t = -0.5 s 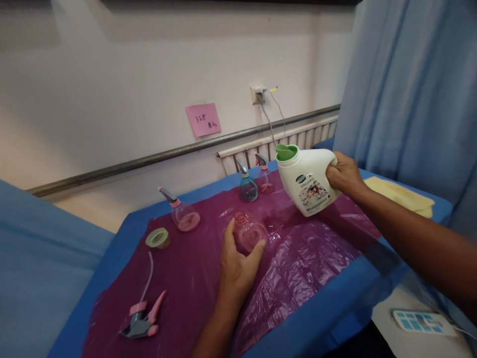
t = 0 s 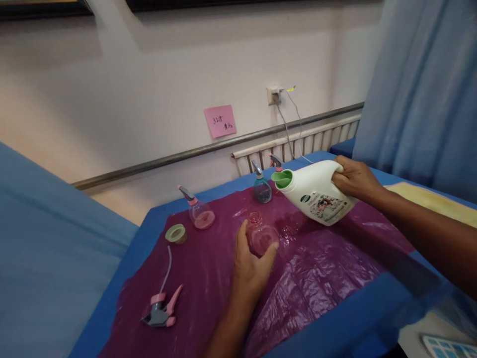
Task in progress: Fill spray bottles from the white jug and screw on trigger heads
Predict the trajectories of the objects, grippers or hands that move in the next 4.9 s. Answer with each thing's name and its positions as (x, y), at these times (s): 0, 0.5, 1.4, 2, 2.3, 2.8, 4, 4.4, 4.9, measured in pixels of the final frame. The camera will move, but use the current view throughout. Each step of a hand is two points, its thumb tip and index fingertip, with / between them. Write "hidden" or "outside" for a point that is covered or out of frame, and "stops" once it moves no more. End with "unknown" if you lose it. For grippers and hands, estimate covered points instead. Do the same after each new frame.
white jug with green spout: (319, 193) (316, 196) (311, 199) (310, 200) (309, 201) (306, 202) (304, 207) stops
clear pink spray bottle: (262, 236) (256, 237) (237, 231) (231, 236) (227, 233) (230, 230) (228, 235) stops
left hand: (272, 243)/(245, 221) (268, 243)/(241, 221) (246, 233)/(221, 218) (241, 241)/(217, 218) (237, 242)/(220, 216) (234, 244)/(224, 213) (229, 253)/(228, 219) stops
right hand: (330, 174)/(330, 174) (328, 174)/(323, 172) (323, 174)/(319, 174) (316, 171)/(319, 173) (313, 174)/(316, 174) (304, 174)/(311, 176) (299, 184)/(300, 183) (301, 183)/(301, 183) (296, 184)/(298, 184)

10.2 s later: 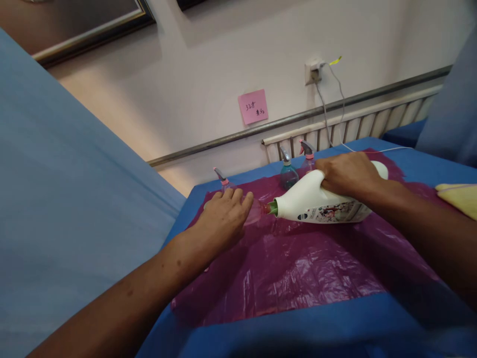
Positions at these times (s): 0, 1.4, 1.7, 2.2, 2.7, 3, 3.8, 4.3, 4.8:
clear pink spray bottle: (252, 212) (254, 210) (254, 210) (255, 209) (255, 208) (256, 208) (259, 202) (264, 201) (271, 198)
left hand: (236, 223)/(250, 199) (237, 219)/(249, 200) (237, 219)/(249, 201) (237, 218)/(249, 202) (238, 215)/(251, 199) (238, 215)/(251, 200) (241, 204)/(256, 194) (248, 199)/(265, 189) (256, 193)/(271, 186)

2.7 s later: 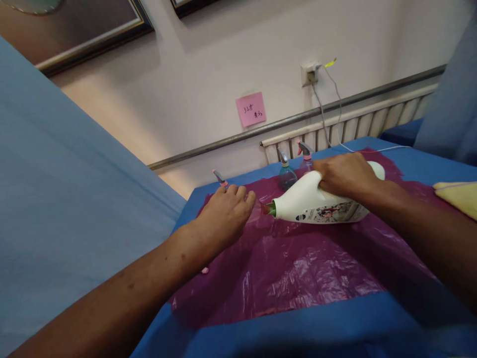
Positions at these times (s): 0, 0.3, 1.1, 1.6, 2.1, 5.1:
white jug with green spout: (322, 200) (322, 200) (322, 199) (322, 198) (325, 197) (405, 177)
clear pink spray bottle: (253, 210) (254, 210) (258, 204) (262, 202) (268, 200) (266, 221)
pink and grey trigger head: (204, 271) (204, 271) (204, 271) (204, 271) (204, 271) (168, 215)
left hand: (237, 217)/(249, 201) (236, 217)/(249, 202) (240, 206)/(255, 195) (246, 201)/(263, 191) (254, 194)/(269, 188) (287, 229)/(270, 207)
right hand: (317, 175)/(319, 174) (318, 175)/(319, 174) (317, 174)/(319, 171) (319, 172)/(320, 171) (326, 171)/(326, 170) (210, 206)/(200, 197)

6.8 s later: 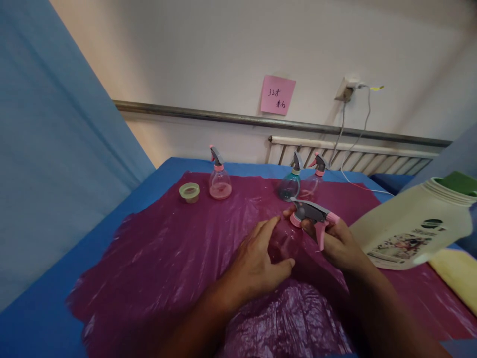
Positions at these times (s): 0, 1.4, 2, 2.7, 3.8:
pink and grey trigger head: (312, 216) (298, 210) (303, 206) (295, 207) (296, 203)
left hand: (290, 262)/(283, 215) (290, 262)/(287, 218) (287, 261)/(282, 219) (283, 255)/(276, 217) (285, 255)/(274, 218)
right hand: (296, 228)/(289, 211) (303, 219)/(289, 216) (293, 222)/(293, 214) (295, 219)/(289, 206) (299, 219)/(293, 200)

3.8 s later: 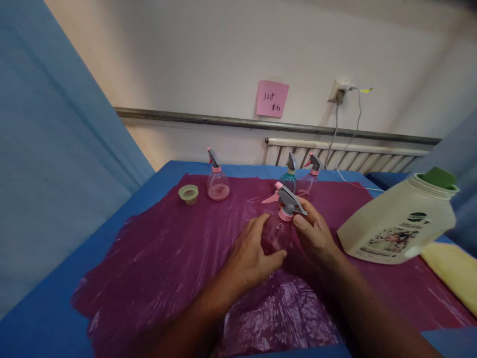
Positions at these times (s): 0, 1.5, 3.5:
clear pink spray bottle: (277, 234) (257, 193) (261, 187)
pink and grey trigger head: (287, 201) (262, 166) (264, 161)
clear pink spray bottle: (218, 186) (218, 186) (275, 246)
pink and grey trigger head: (214, 160) (214, 160) (288, 220)
left hand: (281, 252)/(270, 216) (257, 226)/(258, 220) (293, 260)/(279, 224)
right hand: (292, 216)/(287, 199) (255, 173)/(262, 157) (281, 236)/(286, 232)

